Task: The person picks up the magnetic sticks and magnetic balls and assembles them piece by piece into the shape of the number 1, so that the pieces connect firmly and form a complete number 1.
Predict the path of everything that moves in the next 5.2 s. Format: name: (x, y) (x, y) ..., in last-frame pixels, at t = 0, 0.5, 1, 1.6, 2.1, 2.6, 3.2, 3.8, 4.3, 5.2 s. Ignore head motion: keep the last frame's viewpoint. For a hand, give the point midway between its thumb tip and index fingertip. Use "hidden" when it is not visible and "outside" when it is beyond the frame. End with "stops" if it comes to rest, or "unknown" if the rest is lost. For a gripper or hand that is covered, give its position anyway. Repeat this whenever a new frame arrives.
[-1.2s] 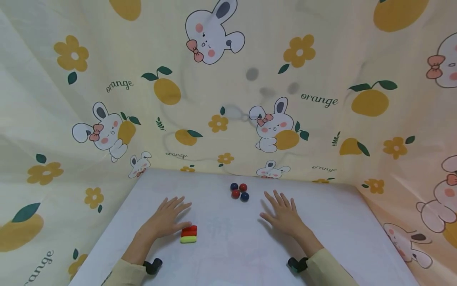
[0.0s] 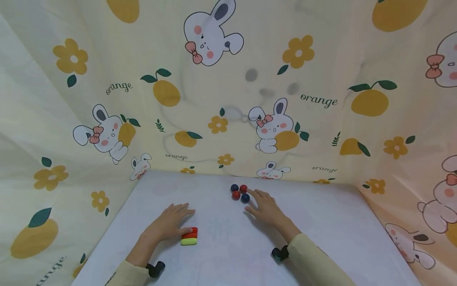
red magnetic stick: (193, 230) (193, 228) (193, 226) (197, 224) (202, 220) (207, 216) (218, 216) (227, 222) (234, 224) (239, 227)
dark blue magnetic ball: (245, 198) (245, 198) (245, 199) (246, 200) (248, 201) (249, 203) (251, 206) (250, 210) (248, 212) (245, 217)
left hand: (197, 222) (198, 227) (198, 227) (203, 225) (207, 221) (213, 219) (222, 219) (232, 224) (239, 227) (243, 231)
right hand: (251, 199) (248, 199) (246, 200) (249, 201) (251, 201) (252, 203) (255, 207) (253, 211) (252, 213) (248, 217)

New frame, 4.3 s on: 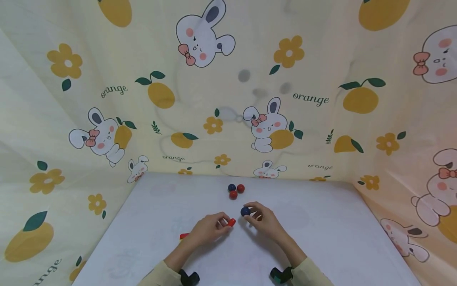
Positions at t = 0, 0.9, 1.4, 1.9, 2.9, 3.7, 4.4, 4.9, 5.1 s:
red magnetic stick: (231, 223) (235, 226) (236, 225) (237, 225) (242, 225) stops
left hand: (236, 226) (240, 229) (240, 229) (242, 228) (241, 220) (235, 203) (238, 196) stops

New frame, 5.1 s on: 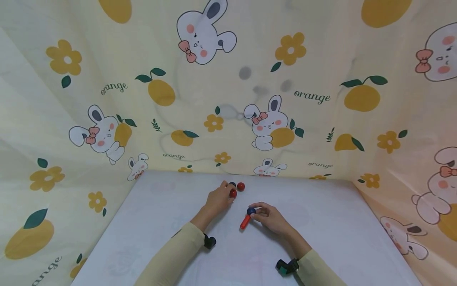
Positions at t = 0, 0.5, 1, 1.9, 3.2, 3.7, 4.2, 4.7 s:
red magnetic ball: (233, 193) (230, 195) (230, 199) (229, 205) (230, 219) (232, 224) (234, 225) (237, 228)
left hand: (239, 195) (236, 196) (235, 199) (235, 206) (236, 220) (238, 225) (240, 226) (242, 229)

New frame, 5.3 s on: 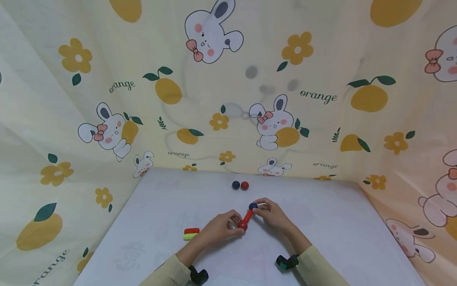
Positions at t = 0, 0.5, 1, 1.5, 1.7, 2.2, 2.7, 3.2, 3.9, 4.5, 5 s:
red magnetic stick: (248, 216) (249, 217) (249, 215) (250, 215) (250, 215) (251, 214) (251, 214) (251, 214) (253, 212) (254, 209) (255, 207)
dark blue magnetic ball: (253, 207) (253, 207) (254, 207) (254, 206) (254, 206) (256, 206) (256, 206) (256, 206) (257, 204) (259, 201) (260, 200)
red magnetic ball: (243, 226) (244, 225) (244, 223) (245, 222) (246, 221) (246, 220) (247, 220) (247, 219) (248, 218) (249, 215) (250, 214)
left hand: (248, 227) (249, 226) (248, 224) (249, 223) (249, 223) (250, 221) (250, 221) (250, 221) (236, 218) (214, 219) (204, 224)
right hand: (257, 206) (258, 206) (259, 208) (256, 214) (255, 216) (253, 219) (252, 220) (251, 220) (253, 217) (254, 214) (255, 213)

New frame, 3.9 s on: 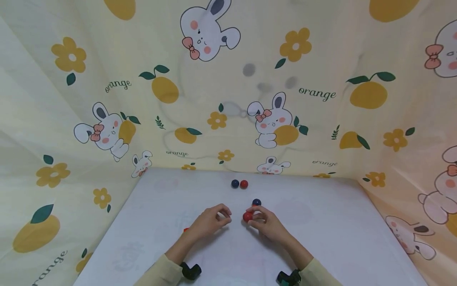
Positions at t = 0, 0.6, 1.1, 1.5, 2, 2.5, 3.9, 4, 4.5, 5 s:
red magnetic stick: (186, 230) (186, 230) (186, 230) (186, 230) (195, 229) (195, 227) (209, 221) (211, 222) (216, 220) (224, 218)
left hand: (235, 218) (213, 218) (203, 223) (200, 228) (200, 229) (200, 227) (216, 221) (218, 222) (223, 222) (231, 219)

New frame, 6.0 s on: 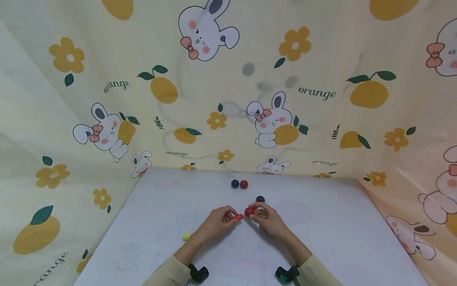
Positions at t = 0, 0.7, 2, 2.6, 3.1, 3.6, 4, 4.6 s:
red magnetic stick: (238, 218) (241, 217) (247, 218) (244, 223) stops
left hand: (241, 219) (245, 218) (249, 220) (242, 206) (238, 195) (238, 188) (239, 185) (240, 185)

